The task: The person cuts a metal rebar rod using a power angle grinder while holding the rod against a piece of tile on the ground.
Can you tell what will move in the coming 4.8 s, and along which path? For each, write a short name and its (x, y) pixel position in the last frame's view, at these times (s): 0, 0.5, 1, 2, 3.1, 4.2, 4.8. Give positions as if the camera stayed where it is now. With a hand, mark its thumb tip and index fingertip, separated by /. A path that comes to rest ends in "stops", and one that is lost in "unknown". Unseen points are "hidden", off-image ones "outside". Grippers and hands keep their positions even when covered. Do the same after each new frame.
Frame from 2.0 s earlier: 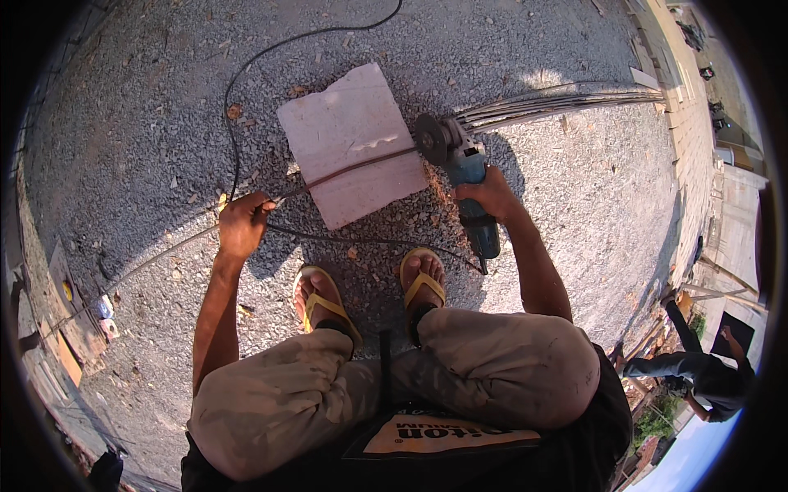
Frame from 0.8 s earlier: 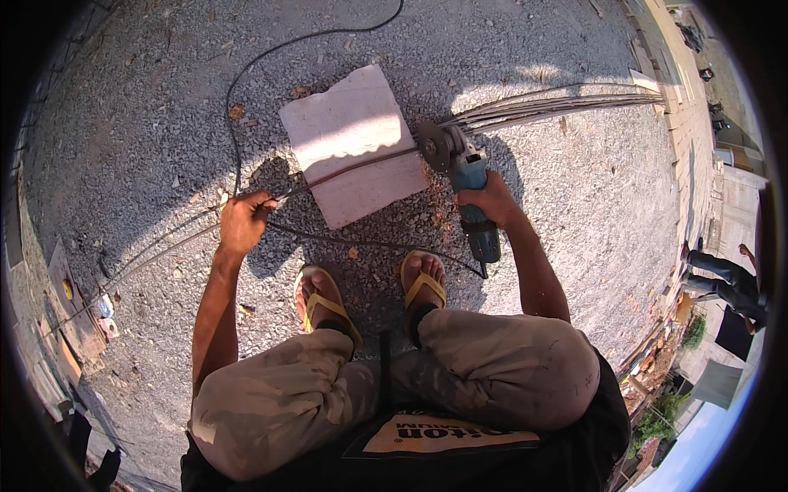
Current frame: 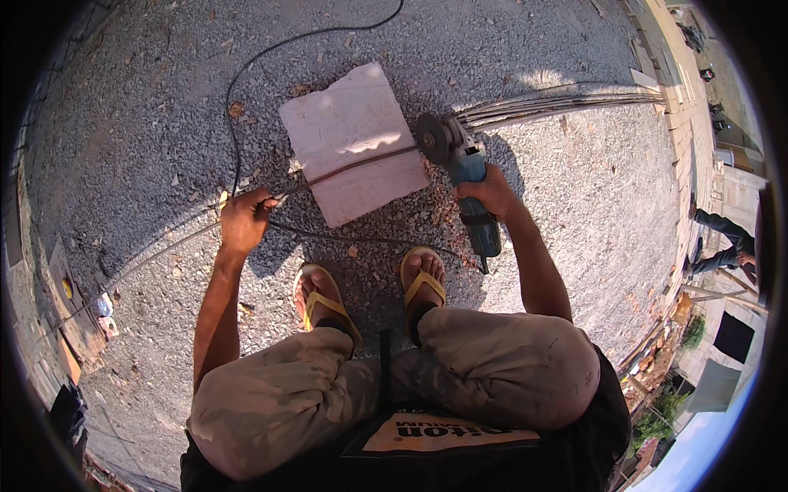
teal angle grinder: (467, 173) (467, 177) (489, 175) (501, 212) (520, 228) (574, 229) (574, 229)
long steel rebar rod: (295, 189) (295, 188) (300, 186) (302, 183) (258, 188) (356, 192) (303, 167)
black power cord: (232, 129) (232, 129) (232, 129) (232, 129) (232, 129) (245, 89) (230, 97)
left hand: (272, 200)/(266, 201) (273, 200)/(269, 199) (280, 198)/(277, 185) (291, 211)/(279, 187) (211, 211)/(199, 222) (350, 176)/(328, 172) (247, 227)/(250, 222)
right hand: (456, 190)/(463, 180) (457, 195)/(463, 185) (477, 194)/(474, 185) (502, 216)/(471, 201) (494, 236)/(498, 258) (401, 180)/(388, 182) (493, 112)/(477, 125)

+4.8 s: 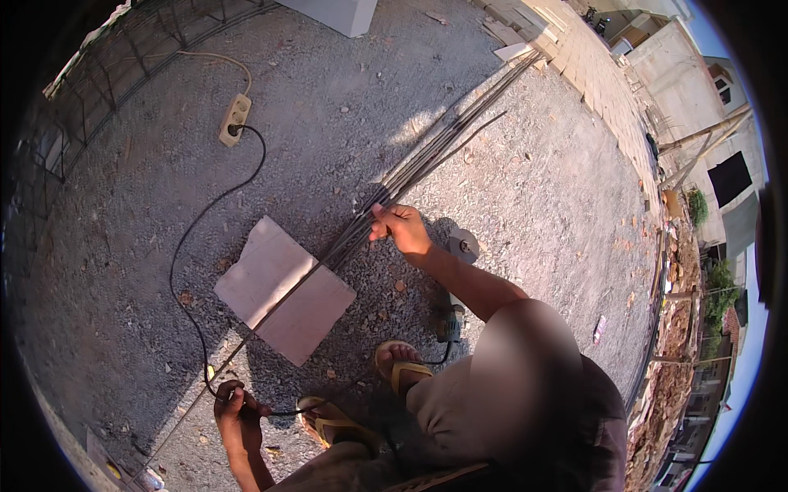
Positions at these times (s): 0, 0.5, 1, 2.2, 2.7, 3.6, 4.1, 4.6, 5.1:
teal angle grinder: (453, 301) (453, 301) (453, 301) (453, 301) (453, 301) (453, 301) (453, 301) (381, 330) (376, 357)
long steel rebar rod: (252, 332) (248, 335) (251, 328) (278, 348) (265, 347) (269, 349) (214, 392) (211, 401) (211, 401)
black power cord: (176, 299) (178, 317) (180, 309) (187, 307) stops
left hand: (236, 389)/(237, 384) (236, 417)/(231, 410) (234, 389)/(223, 391) (244, 368)/(248, 380) (198, 408)/(204, 419) (252, 368)/(250, 366) (271, 351)/(262, 348) (417, 354)/(407, 337) (416, 358)/(406, 340)
right hand: (377, 205)/(372, 223) (381, 180)/(373, 185) (396, 182)/(389, 184) (401, 203)/(396, 206) (443, 150)/(435, 149) (491, 298)/(499, 292) (452, 281)/(446, 285) (411, 286)/(399, 284) (411, 285)/(398, 282)

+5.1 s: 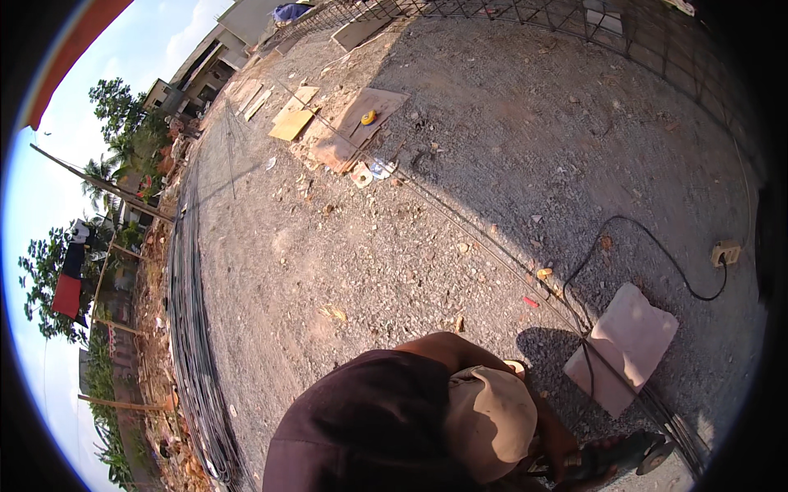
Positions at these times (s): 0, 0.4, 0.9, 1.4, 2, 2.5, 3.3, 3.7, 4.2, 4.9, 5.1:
teal angle grinder: (612, 459) (605, 468) (608, 467) (607, 465) (605, 465) (605, 468) (624, 464) (641, 457) (649, 440) (646, 435) (645, 434)
long steel rebar rod: (536, 279) (536, 279) (536, 279) (536, 279) (536, 279) (536, 279) (536, 279) (536, 279) (536, 279) (575, 333) (577, 334)
black power cord: (595, 244) (595, 244) (595, 244) (595, 244) (595, 244) (595, 244) (595, 244) (582, 277) (580, 269) (590, 269) (590, 269)
left hand: (551, 470)/(567, 459) (545, 468)/(562, 457) (535, 462)/(552, 451) (499, 458)/(518, 448) (533, 457)/(552, 447) (549, 461)/(569, 451) (574, 394)/(593, 382) (559, 416)/(573, 409) (546, 362)/(547, 357) (559, 326)/(567, 320) (561, 326)/(568, 322)
right hand: (611, 459)/(610, 445) (609, 462)/(610, 448) (610, 460)/(613, 444) (612, 464)/(615, 450) (614, 460)/(617, 446) (617, 461)/(619, 445) (615, 473)/(611, 464) (607, 466)/(610, 462) (608, 447)/(621, 448) (605, 439)/(623, 443) (606, 440)/(623, 443)

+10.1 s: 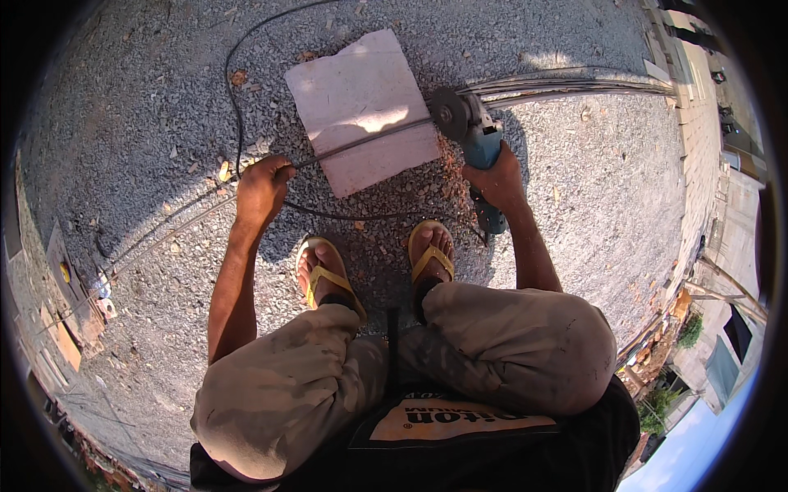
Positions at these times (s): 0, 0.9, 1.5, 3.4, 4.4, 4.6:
teal angle grinder: (481, 151) (480, 158) (480, 150) (481, 155) (499, 177) (503, 181)
long steel rebar rod: (303, 164) (300, 165) (303, 164) (304, 163) (276, 167) (276, 167)
left hand: (289, 170)/(288, 168) (287, 171)/(285, 169) (289, 170)/(287, 167) (289, 170)/(287, 165) (414, 264)/(415, 249) (410, 260)/(402, 248)
right hand: (466, 168)/(489, 147) (465, 175)/(486, 154) (465, 167)/(488, 147) (466, 173)/(488, 153) (492, 177)/(469, 165) (484, 182)/(462, 166)

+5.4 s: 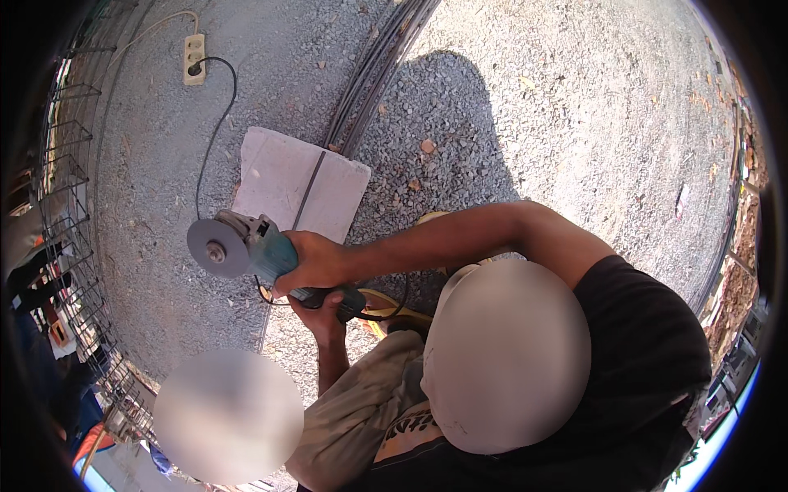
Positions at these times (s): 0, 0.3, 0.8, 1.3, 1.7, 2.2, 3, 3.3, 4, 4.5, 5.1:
teal angle grinder: (271, 256) (247, 302) (188, 331) (177, 268) (182, 261) (180, 267) stops
long steel rebar rod: (302, 207) (302, 207) (302, 207) (302, 207) (302, 207) (302, 207) (325, 310) (322, 309) (322, 310) (322, 311) (327, 305)
left hand: (335, 291)/(296, 270) (302, 305)/(280, 299) (219, 334)/(216, 339) (187, 262)/(196, 268) (200, 251)/(208, 268) (249, 268)/(228, 275) (314, 322)/(311, 316) (293, 316)/(290, 316) (302, 325)/(297, 321) (301, 331)/(299, 328) (306, 331)/(306, 329)
right hand: (279, 289)/(277, 259) (323, 283)/(309, 258) (390, 215)/(380, 201) (402, 197)/(395, 184) (401, 194)/(400, 181) (393, 163)/(387, 156) (400, 114)/(391, 98) (426, 68)/(406, 49) (404, 44)/(378, 40) (405, 44)/(382, 40) (402, 49)/(386, 43)

